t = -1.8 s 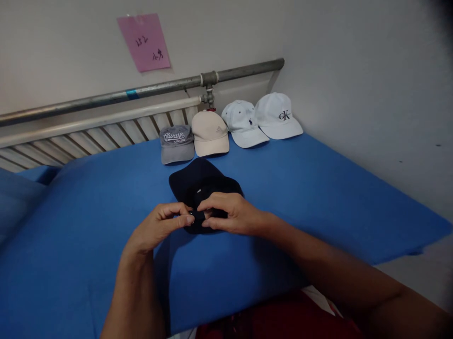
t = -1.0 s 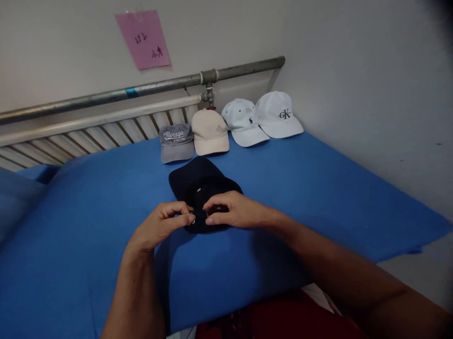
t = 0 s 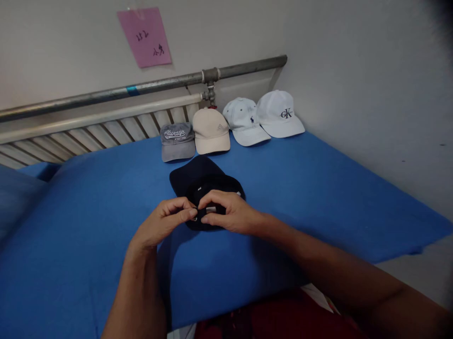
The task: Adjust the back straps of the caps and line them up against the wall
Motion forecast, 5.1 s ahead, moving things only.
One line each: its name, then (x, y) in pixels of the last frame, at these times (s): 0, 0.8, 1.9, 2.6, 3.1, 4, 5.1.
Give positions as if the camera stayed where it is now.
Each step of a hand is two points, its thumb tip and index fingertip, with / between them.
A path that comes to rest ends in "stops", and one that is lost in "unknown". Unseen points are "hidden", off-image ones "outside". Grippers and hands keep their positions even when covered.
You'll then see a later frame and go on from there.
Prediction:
left hand: (196, 210)/(190, 221) (197, 219)/(203, 211) (202, 205)/(200, 193) (200, 202)/(197, 191) (201, 204)/(197, 193) (202, 213)/(202, 197) (205, 218)/(205, 219)
right hand: (203, 221)/(200, 210) (207, 220)/(208, 220) (215, 205)/(213, 211) (214, 205)/(212, 207) (213, 205)/(208, 203) (216, 209)/(213, 212) (220, 211)/(217, 211)

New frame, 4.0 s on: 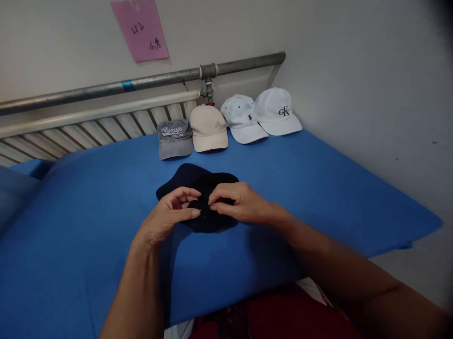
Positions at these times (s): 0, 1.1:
left hand: (200, 210)/(199, 194) (202, 215)/(203, 216)

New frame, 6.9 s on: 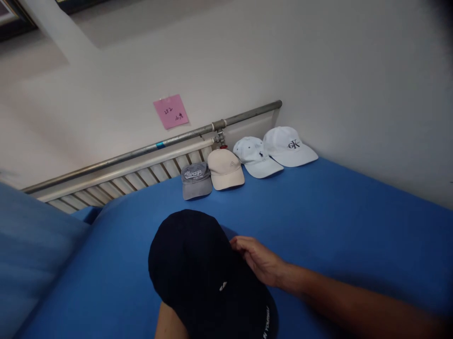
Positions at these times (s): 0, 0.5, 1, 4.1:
dark navy baseball cap: (207, 275) (206, 272) (218, 257) (231, 253)
right hand: (236, 250)/(233, 248) (238, 250)/(238, 250) (239, 234)/(240, 236) (259, 200)/(250, 213)

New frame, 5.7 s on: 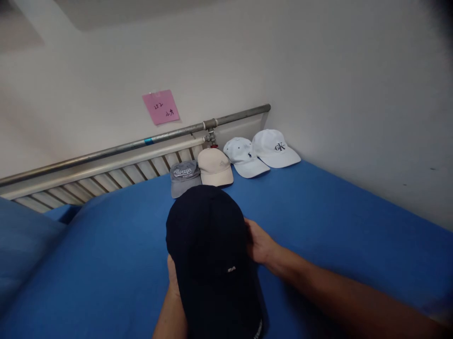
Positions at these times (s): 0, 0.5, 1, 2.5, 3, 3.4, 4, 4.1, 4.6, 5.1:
dark navy baseball cap: hidden hidden (221, 239) (144, 189) (154, 181) stops

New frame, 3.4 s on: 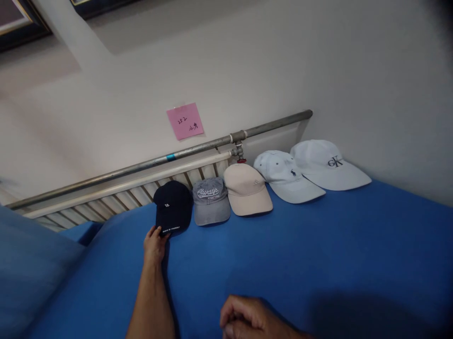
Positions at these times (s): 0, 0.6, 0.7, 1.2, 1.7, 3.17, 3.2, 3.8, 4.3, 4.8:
left hand: (161, 226)/(157, 224) (166, 223)/(162, 225) (171, 222)/(162, 222) (178, 222)/(166, 219) (172, 223)/(163, 222) (258, 252)/(255, 244) (258, 250)/(256, 243) (237, 246)/(230, 239) (239, 253)/(204, 229) (251, 259)/(191, 232)
right hand: (227, 327)/(221, 328) (228, 329)/(222, 331) (229, 329)/(221, 329) (228, 328)/(222, 329) (229, 328)/(223, 327) (302, 263)/(297, 260) (304, 258)/(299, 255) (292, 236)/(287, 234) (330, 228)/(328, 191) (357, 231)/(363, 181)

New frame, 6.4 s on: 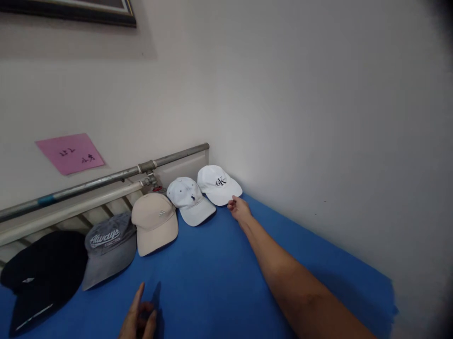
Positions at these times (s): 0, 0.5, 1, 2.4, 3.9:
white CK baseball cap: hidden (200, 194) outside outside outside

